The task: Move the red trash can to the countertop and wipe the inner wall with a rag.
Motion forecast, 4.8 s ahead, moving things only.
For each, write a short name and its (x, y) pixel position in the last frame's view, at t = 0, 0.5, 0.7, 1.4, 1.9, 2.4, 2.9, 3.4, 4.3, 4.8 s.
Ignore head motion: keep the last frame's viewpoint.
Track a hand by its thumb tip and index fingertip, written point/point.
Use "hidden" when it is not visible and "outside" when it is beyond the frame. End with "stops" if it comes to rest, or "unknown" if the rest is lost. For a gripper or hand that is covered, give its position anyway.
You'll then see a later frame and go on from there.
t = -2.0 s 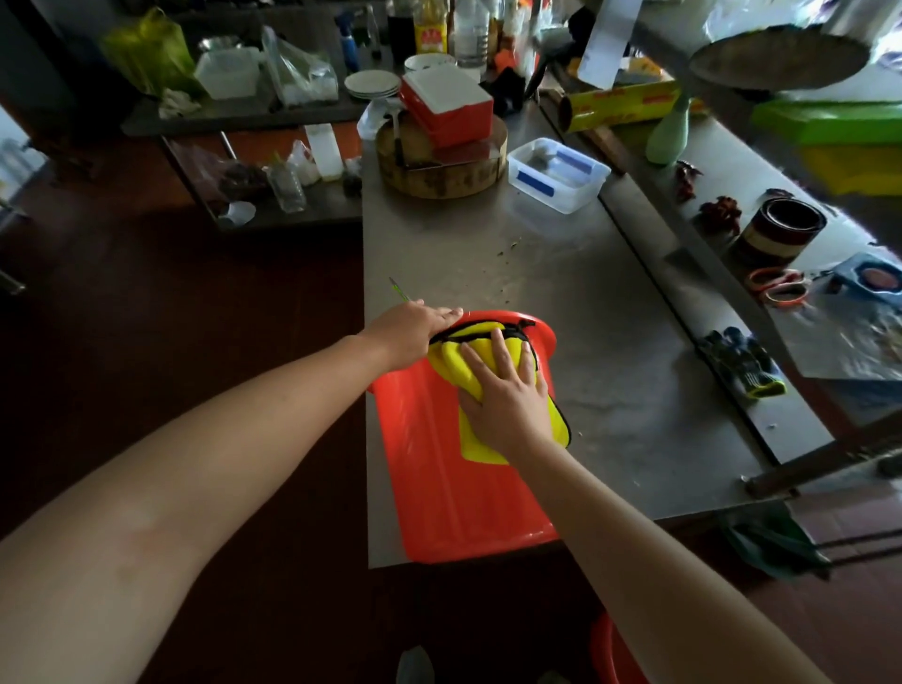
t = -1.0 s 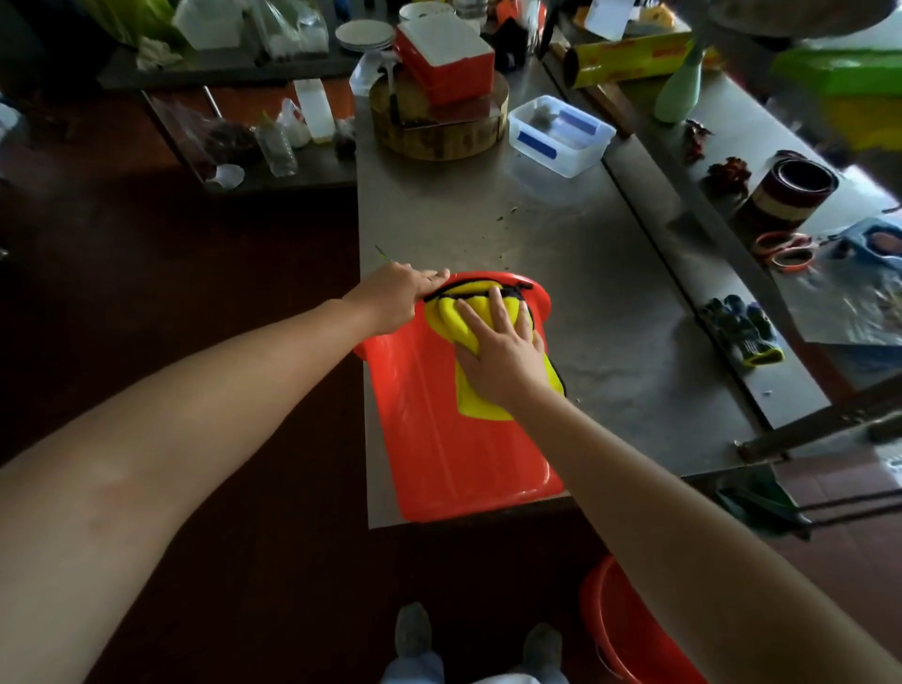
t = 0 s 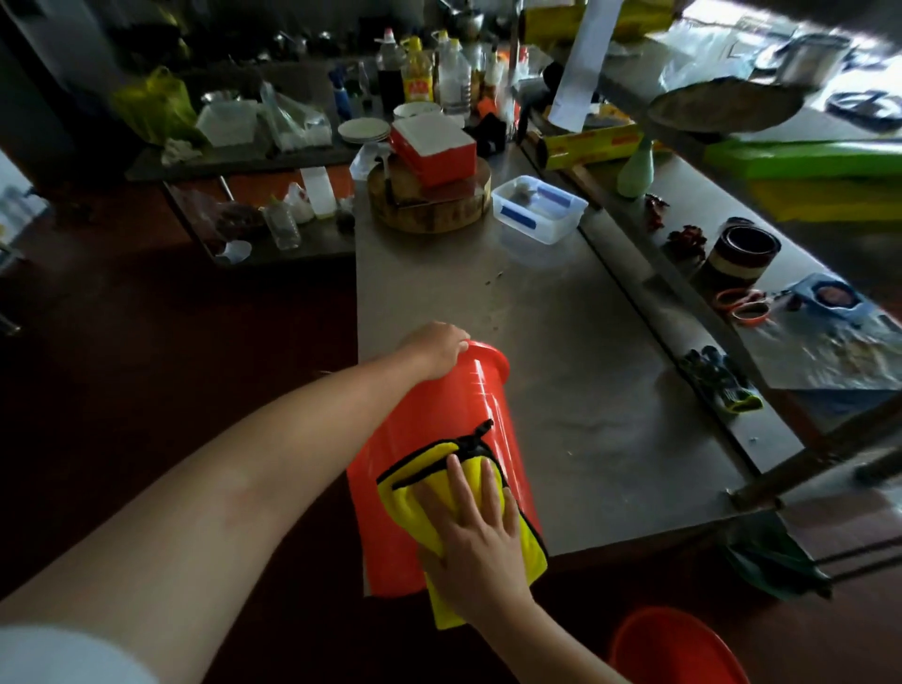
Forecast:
red plastic bucket with wire handle: (434, 468) (485, 481) (477, 488) (463, 487) (459, 486) (466, 483) stops
yellow rag with black trim: (462, 522) (498, 464) (475, 443) (530, 435) (484, 456) (473, 474) (552, 475) (465, 525) (553, 512) (491, 539)
left hand: (464, 342)/(464, 339) (446, 369)/(458, 364) (426, 377)/(439, 372) (396, 391)/(400, 385) (427, 371)/(434, 359) (429, 368)/(438, 353) (426, 368)/(435, 354) (425, 370)/(436, 353) (436, 368)/(443, 352) (429, 368)/(436, 354)
right hand: (421, 557)/(420, 485) (452, 479)/(457, 419) (429, 461)/(431, 404) (514, 415)/(527, 385) (437, 470)/(440, 416) (432, 505)/(427, 445) (538, 458)/(550, 423) (423, 575)/(408, 520) (530, 511)/(549, 465) (444, 580)/(444, 515)

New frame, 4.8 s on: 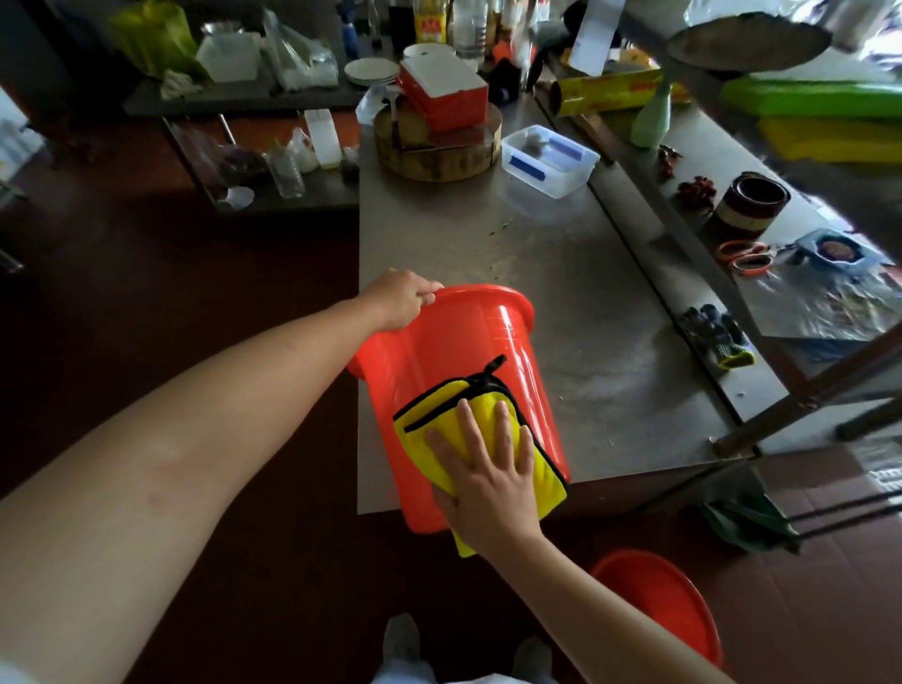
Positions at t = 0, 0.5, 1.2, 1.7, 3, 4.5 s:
red plastic bucket with wire handle: (459, 406) (450, 406) (452, 405) (452, 404) (436, 408) (422, 414)
yellow rag with black trim: (479, 454) (442, 368) (488, 456) (466, 372) (463, 400) (452, 351)
left hand: (428, 295)/(435, 284) (421, 298)/(429, 292) (425, 297)/(434, 293) (414, 301)/(422, 290) (415, 295)/(428, 284) (388, 306)/(410, 286)
right hand: (433, 487)/(436, 431) (397, 385)/(397, 341) (446, 490)/(446, 432) (427, 376)/(431, 334) (423, 404)/(427, 359) (423, 345)/(422, 309)

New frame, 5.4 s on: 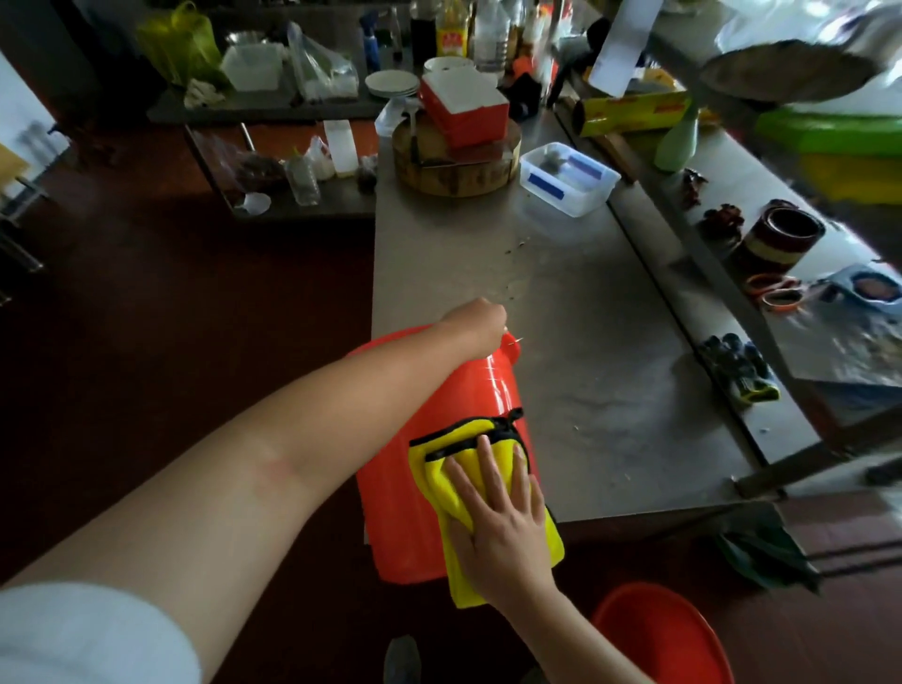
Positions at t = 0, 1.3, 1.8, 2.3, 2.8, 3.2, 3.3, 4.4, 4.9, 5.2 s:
red plastic bucket with wire handle: (440, 454) (475, 431) (481, 432) (482, 427) (494, 432) (498, 429) (498, 429) (477, 434) (473, 431) (470, 433)
yellow rag with black trim: (483, 502) (529, 387) (508, 399) (500, 395) (552, 379) (496, 422) (500, 421) (479, 451) (555, 447) (548, 453)
left hand: (497, 330)/(491, 335) (427, 333)/(437, 330) (467, 316)/(471, 305) (460, 313)/(472, 302) (476, 314)/(482, 302) (493, 309)/(501, 303) (490, 311)/(498, 303) (455, 320)/(465, 309) stops
right hand: (448, 515)/(452, 460) (506, 382)/(513, 341) (459, 407)/(467, 361) (464, 409)/(466, 361) (535, 365)/(545, 333) (448, 446)/(449, 391) (456, 438)/(461, 388) (436, 476)/(434, 423) (534, 440)/(550, 401) (512, 447)/(529, 404)

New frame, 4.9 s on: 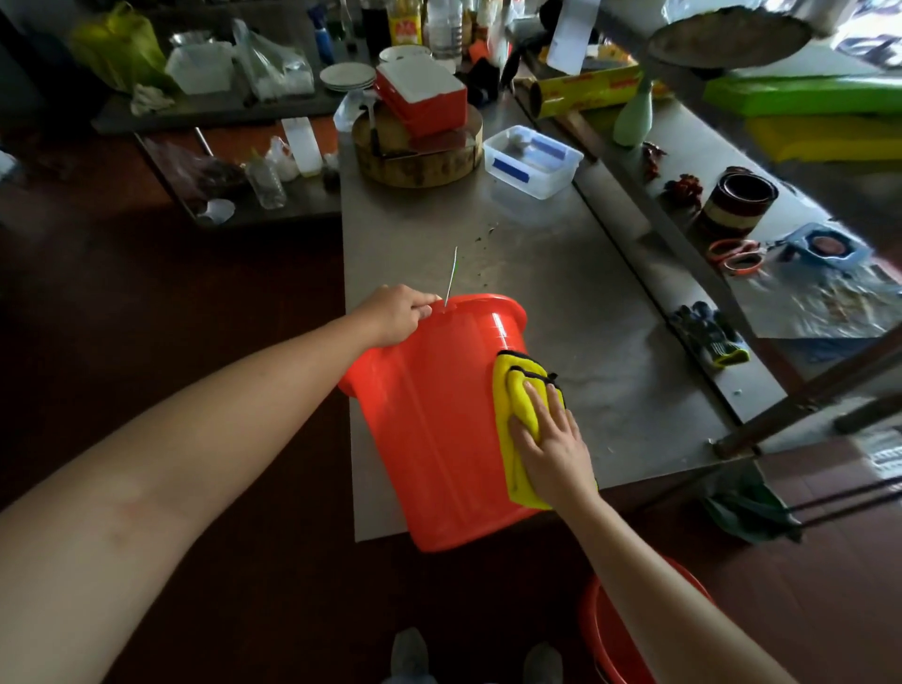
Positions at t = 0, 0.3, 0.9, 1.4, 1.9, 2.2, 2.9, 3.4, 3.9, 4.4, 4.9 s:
yellow rag with black trim: (533, 426) (526, 432) (501, 462) (510, 461) (522, 468) (547, 462) (469, 436) (456, 407) (495, 465) (498, 462) (488, 395)
left hand: (426, 308)/(433, 295) (424, 308)/(430, 295) (416, 318)/(426, 299) (395, 403)/(437, 335) (399, 400)/(442, 333) (400, 400)/(442, 332) (374, 330)/(404, 303) (384, 327)/(415, 304) (409, 332)/(454, 301) (415, 387)/(405, 329) (412, 431)/(404, 341)
right hand: (511, 421)/(525, 381) (490, 430)/(504, 386) (461, 476)/(472, 430) (463, 473)/(476, 427) (490, 486)/(501, 436) (517, 465)/(534, 421) (419, 454)/(424, 405) (408, 425)/(412, 377) (447, 488)/(450, 434) (450, 484)/(455, 431) (443, 396)/(450, 353)

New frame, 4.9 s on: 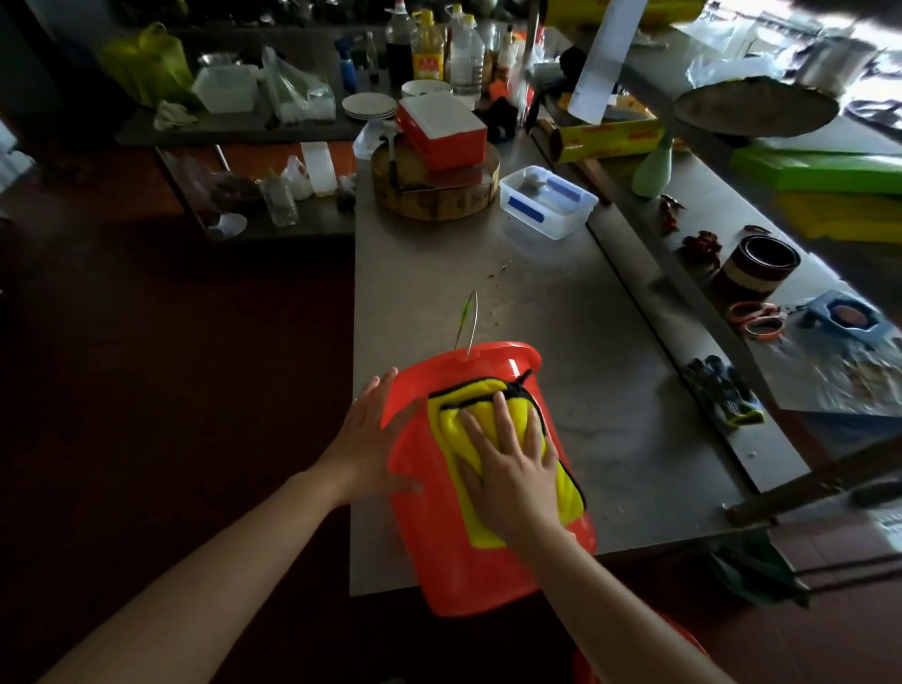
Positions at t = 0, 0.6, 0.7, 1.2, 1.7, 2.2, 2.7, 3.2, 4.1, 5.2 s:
red plastic bucket with wire handle: (481, 477) (475, 473) (478, 472) (466, 473) (469, 474) (467, 473) (456, 478) (456, 482) (469, 485) (467, 467)
yellow rag with black trim: (505, 460) (535, 527) (539, 529) (511, 463) (532, 500) (528, 502) (499, 445) (539, 527) (572, 532) (572, 438)
left hand: (421, 490)/(419, 393) (421, 475)/(411, 391) (438, 456)/(423, 381) (447, 434)/(440, 358) (451, 434)/(439, 358) (441, 438)/(430, 360) (417, 450)/(402, 373) (421, 446)/(409, 382) (496, 589)/(472, 518) (407, 444)/(368, 408)
right hand: (458, 458)/(467, 410) (495, 533)/(503, 479) (497, 536)/(505, 481) (470, 457)/(480, 410) (495, 501)/(499, 451) (493, 499)/(494, 451) (465, 441)/(468, 399) (511, 524)/(511, 473) (556, 525)/(557, 469) (532, 376)/(528, 373)

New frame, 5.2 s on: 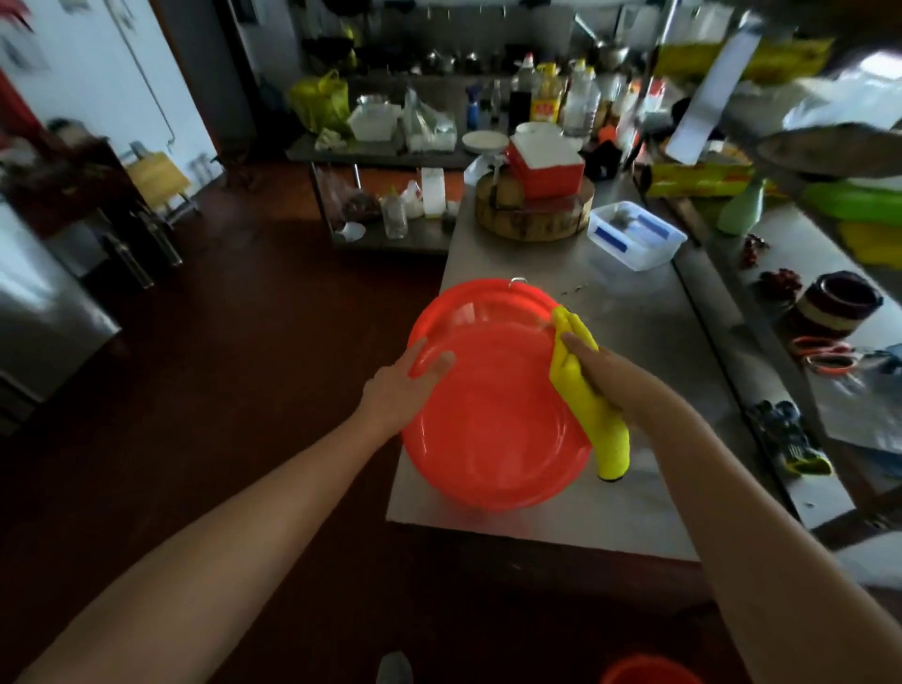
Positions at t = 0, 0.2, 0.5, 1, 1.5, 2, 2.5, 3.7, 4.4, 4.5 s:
red plastic bucket with wire handle: (496, 395) (478, 381) (469, 410) (464, 441) (468, 478) (489, 448) (497, 428) (512, 420) stops
yellow rag with black trim: (589, 395) (549, 354) (514, 349) (504, 357) (498, 395) (528, 382) (509, 382) (549, 386) (534, 392) (558, 395)
left hand: (452, 348)/(430, 337) (438, 304)/(422, 323) (434, 327)/(405, 364) (429, 374)/(405, 392) (418, 402)/(414, 380) (440, 363)/(435, 358) (469, 456)/(441, 388) (484, 448)/(452, 394) (487, 444)/(457, 389) (488, 444)/(457, 388)
right hand: (560, 331)/(563, 341) (521, 303)/(547, 294) (476, 327)/(504, 301) (462, 345)/(479, 315) (459, 393)/(468, 360) (484, 375)/(497, 351) (462, 378)/(475, 351) (506, 375)/(524, 350) (491, 384)/(508, 355) (517, 385)/(534, 357)

